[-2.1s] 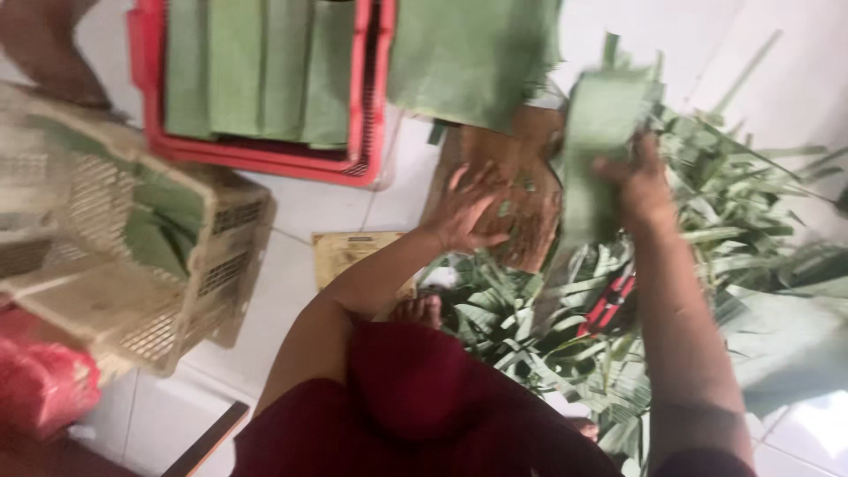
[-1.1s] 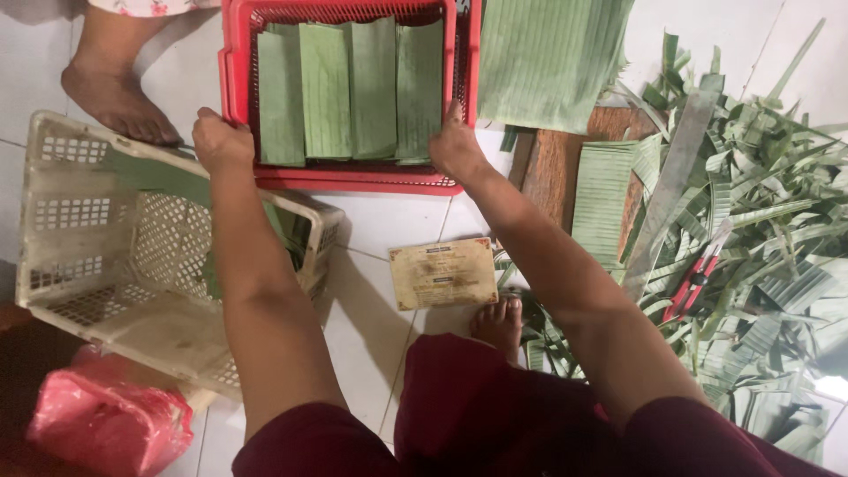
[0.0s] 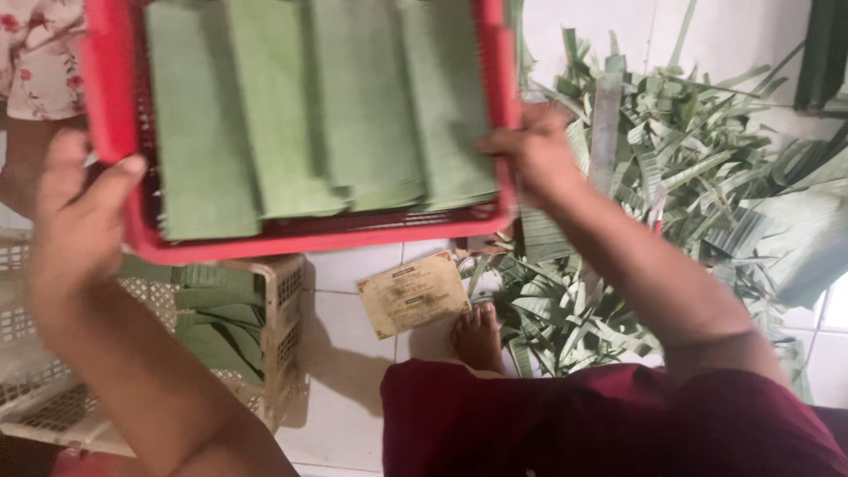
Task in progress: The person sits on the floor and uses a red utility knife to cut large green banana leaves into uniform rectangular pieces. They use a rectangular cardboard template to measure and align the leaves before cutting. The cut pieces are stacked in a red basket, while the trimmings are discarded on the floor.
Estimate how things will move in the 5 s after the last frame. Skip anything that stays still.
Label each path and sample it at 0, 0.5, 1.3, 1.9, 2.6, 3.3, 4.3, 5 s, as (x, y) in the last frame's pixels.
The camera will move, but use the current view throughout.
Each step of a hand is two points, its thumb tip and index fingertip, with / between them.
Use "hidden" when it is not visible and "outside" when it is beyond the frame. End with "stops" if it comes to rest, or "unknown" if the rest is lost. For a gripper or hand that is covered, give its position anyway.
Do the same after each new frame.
red basket filled with cut leaves: (311, 113) (707, 10) (704, 42) stops
small stack of cut leaf rectangles: (546, 225) (546, 225) (555, 194) (552, 194) (544, 198) (550, 191) (721, 288) (335, 150)
left hand: (127, 170)/(115, 152) outside (547, 177)/(542, 129) (528, 179)/(533, 145) (537, 188)/(524, 143) (425, 136)/(426, 132) (633, 264)/(646, 248) (340, 142)/(319, 119)
right hand: (483, 145)/(489, 142) outside (604, 190)/(619, 165) (541, 193)/(581, 173) (551, 181)/(576, 166) (564, 189)/(574, 162) (734, 282)/(744, 250) (552, 236)/(564, 199)

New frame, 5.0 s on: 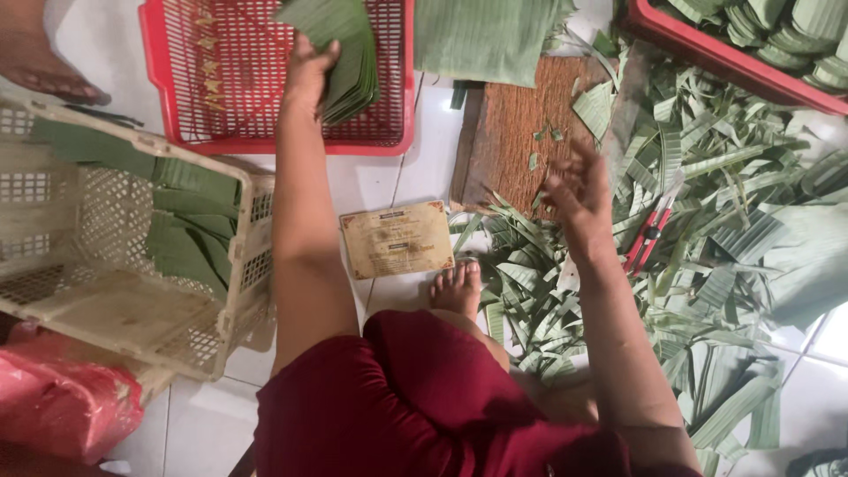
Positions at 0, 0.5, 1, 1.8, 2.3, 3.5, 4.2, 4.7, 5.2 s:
red basket filled with cut leaves: (755, 40) (755, 40) (755, 40) (755, 40) (755, 40) (819, 19) (790, 66) stops
small stack of cut leaf rectangles: (338, 53) (377, 70) stops
stack of large banana leaves: (484, 37) (484, 37) (484, 37) (484, 37) (484, 37) (484, 37) outside outside outside
left hand: (344, 43)/(325, 12) (388, 64)/(357, 30) (419, 217)/(403, 180) (594, 138)/(595, 98) (625, 141)/(626, 83) outside (472, 38)/(466, 35) outside outside
right hand: (551, 184)/(572, 146) (503, 232)/(512, 205) (569, 258)/(571, 250) outside outside outside outside outside outside

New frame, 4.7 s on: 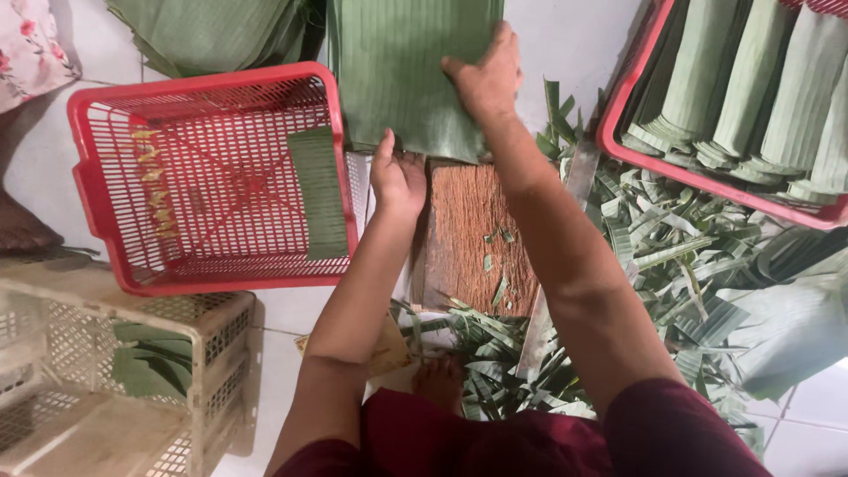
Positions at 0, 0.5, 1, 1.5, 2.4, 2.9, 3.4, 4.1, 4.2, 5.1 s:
stack of large banana leaves: (413, 73) (412, 71) (408, 76) (406, 91) (501, 293) (547, 286) (535, 267) (516, 270) (509, 283) (525, 285)
left hand: (385, 129)/(391, 119) (386, 128)/(393, 119) (383, 126)/(392, 120) (380, 134)/(390, 127) (453, 322)/(443, 292) (462, 352)/(445, 304) (459, 319)/(457, 296) (450, 315)/(442, 292) (448, 299)/(450, 278) (464, 246)/(452, 217)
right hand: (446, 60)/(497, 16) (441, 60)/(503, 7) (440, 64)/(472, 11) (439, 76)/(481, 13) (522, 338)/(549, 300) (544, 358)/(564, 321) (535, 329)/(548, 308) (521, 345)/(544, 320) (522, 322)/(542, 302) (483, 313)/(488, 303)

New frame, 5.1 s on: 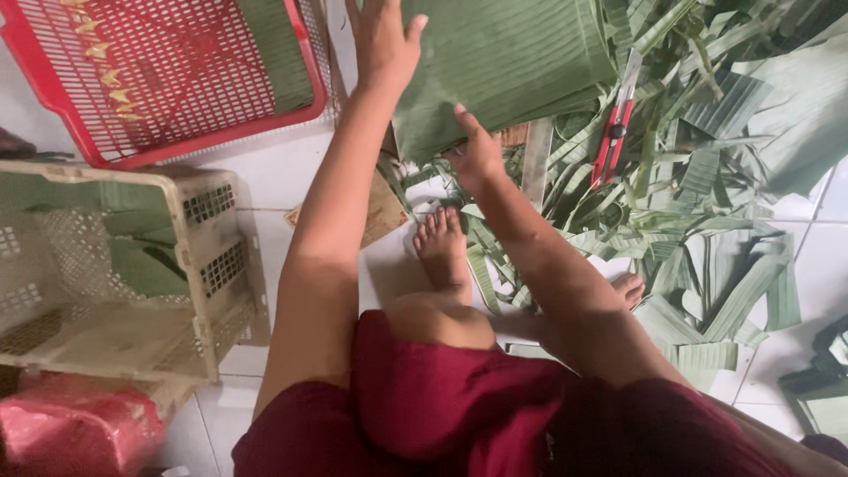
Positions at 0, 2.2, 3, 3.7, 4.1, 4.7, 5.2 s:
printed cardboard template: (378, 212) (378, 212) (351, 238) (462, 45) (443, 31) (428, 43) (428, 43)
stack of large banana leaves: (504, 64) (477, 66) (498, 88) (477, 49) (479, 45) (483, 48) (476, 63)
left hand: (426, 19)/outside (392, 80)/(379, 63) (337, 197)/(324, 200) (394, 54)/(368, 48) (384, 49)/(377, 58) (399, 67)/(396, 82) (387, 74)/(376, 77)

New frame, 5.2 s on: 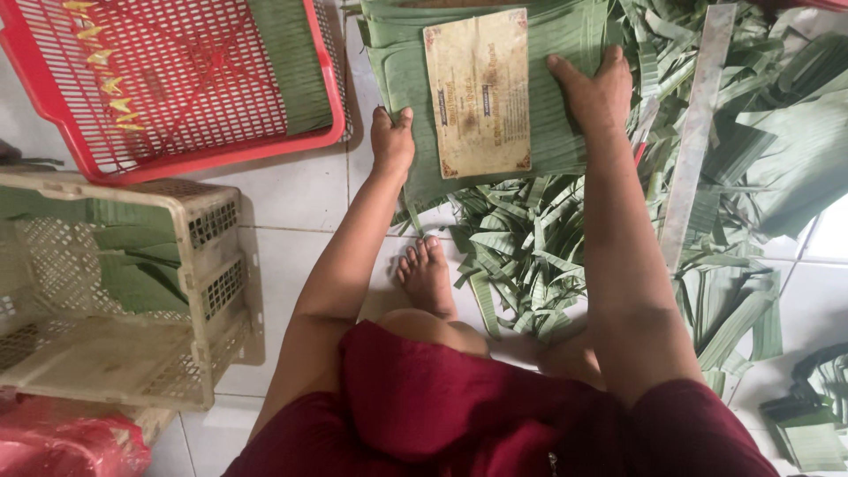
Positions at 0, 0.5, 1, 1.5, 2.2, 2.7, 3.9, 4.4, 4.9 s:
printed cardboard template: (478, 94) (478, 94) (478, 94) (478, 94) (469, 111) (479, 99) stops
stack of large banana leaves: (497, 99) (494, 103) (468, 115) (482, 101) (490, 95) stops
stack of large banana leaves: hidden hidden (562, 68) (546, 84) (654, 91) (672, 165) outside outside outside
left hand: (408, 105)/(396, 106) (408, 105)/(397, 106) (408, 108)/(400, 107) (408, 105)/(399, 105) (442, 115)/(368, 82) (554, 264)/(564, 118) outside unknown
right hand: (551, 63)/(604, 51) (552, 63)/(609, 41) (554, 110)/(573, 59) (569, 90)/(613, 39) (751, 119)/(760, 64) (742, 79)/(717, 23) outside outside outside

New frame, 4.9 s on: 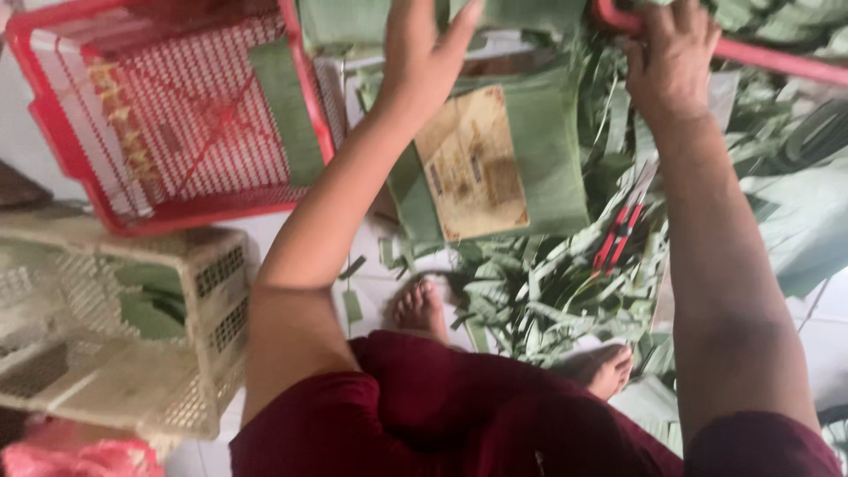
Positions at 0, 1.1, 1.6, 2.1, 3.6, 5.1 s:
printed cardboard template: (472, 164) (473, 180) (469, 184) (460, 187) (470, 194) (470, 194)
red utility knife: (621, 231) (621, 231) (621, 231) (621, 231) (620, 235) (522, 170)
stack of large banana leaves: (490, 159) (471, 183) (471, 189) stops
left hand: (446, 56)/(417, 11) (398, 195)/(403, 189) (399, 195)/(401, 193) (393, 196)/(395, 186) (472, 214)/(488, 153) (475, 229)/(485, 155)
right hand: (636, 53)/(643, 25) (476, 190)/(520, 179) (472, 190)/(516, 177) (466, 192)/(511, 177) (606, 243)/(640, 240) (502, 201)/(522, 174)

